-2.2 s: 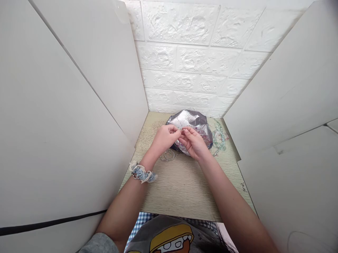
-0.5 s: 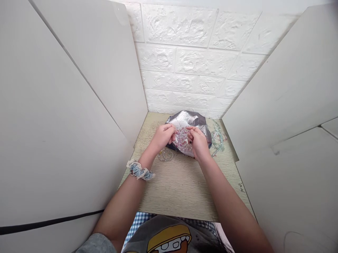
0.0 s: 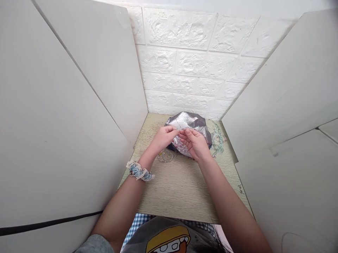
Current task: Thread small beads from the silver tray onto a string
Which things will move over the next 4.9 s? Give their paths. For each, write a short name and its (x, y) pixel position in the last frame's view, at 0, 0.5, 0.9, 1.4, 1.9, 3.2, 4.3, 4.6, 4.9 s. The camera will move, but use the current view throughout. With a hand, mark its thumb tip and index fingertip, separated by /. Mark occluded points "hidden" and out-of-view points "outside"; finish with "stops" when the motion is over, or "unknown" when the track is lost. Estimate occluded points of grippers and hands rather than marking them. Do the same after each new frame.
right hand: (186, 130)/(184, 131) (185, 130)/(183, 130) (184, 131)/(181, 131) (183, 131)/(181, 131) (183, 132)/(181, 131) (181, 134)/(179, 131) (181, 134)/(181, 132) (181, 135)/(178, 134) (181, 136)/(177, 137)

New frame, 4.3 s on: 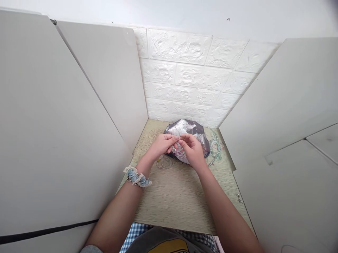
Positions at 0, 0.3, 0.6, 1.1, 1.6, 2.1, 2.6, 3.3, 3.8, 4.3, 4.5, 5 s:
left hand: (180, 138)/(178, 146) (180, 138)/(179, 147) (180, 140)/(180, 147) (178, 142)/(178, 144) (167, 143)/(166, 149) (171, 141)/(177, 141) (169, 130)/(172, 145) (185, 142)/(183, 146) (179, 137)/(177, 140) (178, 136)/(177, 139) (177, 134)/(176, 137) (178, 136)/(177, 139)
right hand: (180, 141)/(180, 139) (181, 142)/(177, 141) (180, 143)/(177, 144) (189, 137)/(188, 139) (216, 132)/(216, 132) (219, 131)/(219, 131) (201, 134)/(199, 136) (186, 141)/(183, 143) (190, 150)/(183, 149) (187, 151)/(184, 152) (184, 150)/(183, 152) (184, 149)/(183, 151)

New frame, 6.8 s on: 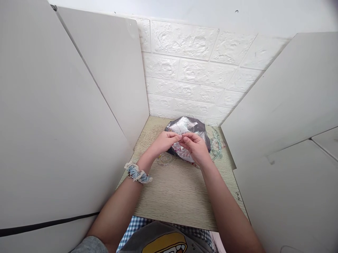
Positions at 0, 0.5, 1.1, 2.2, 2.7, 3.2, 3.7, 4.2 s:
left hand: (183, 136)/(182, 143) (182, 137)/(179, 144) (183, 138)/(184, 143) (173, 136)/(174, 144) (177, 140)/(182, 137) (170, 127)/(171, 134) (182, 134)/(183, 142) (179, 137)/(177, 143)
right hand: (184, 138)/(183, 137) (183, 140)/(179, 139) (186, 139)/(183, 138) (229, 132)/(229, 132) (229, 128)/(226, 130) (201, 132)/(197, 133) (182, 140)/(177, 140) (188, 137)/(183, 137)

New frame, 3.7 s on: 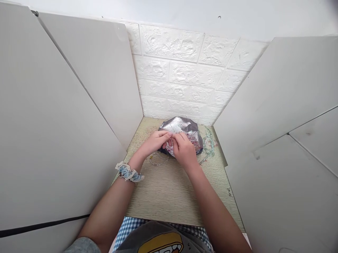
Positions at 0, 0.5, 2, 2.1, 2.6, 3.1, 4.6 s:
left hand: (173, 134)/(174, 142) (170, 137)/(169, 143) (167, 133)/(166, 138) (167, 133)/(166, 138) (167, 133)/(165, 138) (167, 134)/(166, 139) (168, 136)/(168, 140)
right hand: (174, 140)/(169, 140) (180, 137)/(175, 137) (180, 150)/(173, 146) (180, 150)/(175, 146) (180, 150)/(176, 148) (178, 151)/(172, 148) (177, 141)/(175, 142)

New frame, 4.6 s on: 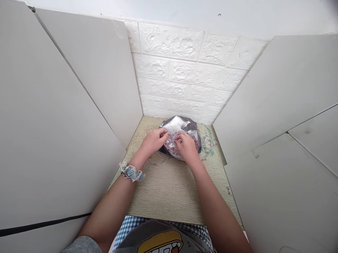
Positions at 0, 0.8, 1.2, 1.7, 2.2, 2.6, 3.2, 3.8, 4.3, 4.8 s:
left hand: (168, 135)/(168, 140) (176, 135)/(177, 138) (175, 136)/(177, 139) stops
right hand: (177, 140)/(175, 142) (179, 133)/(177, 134) stops

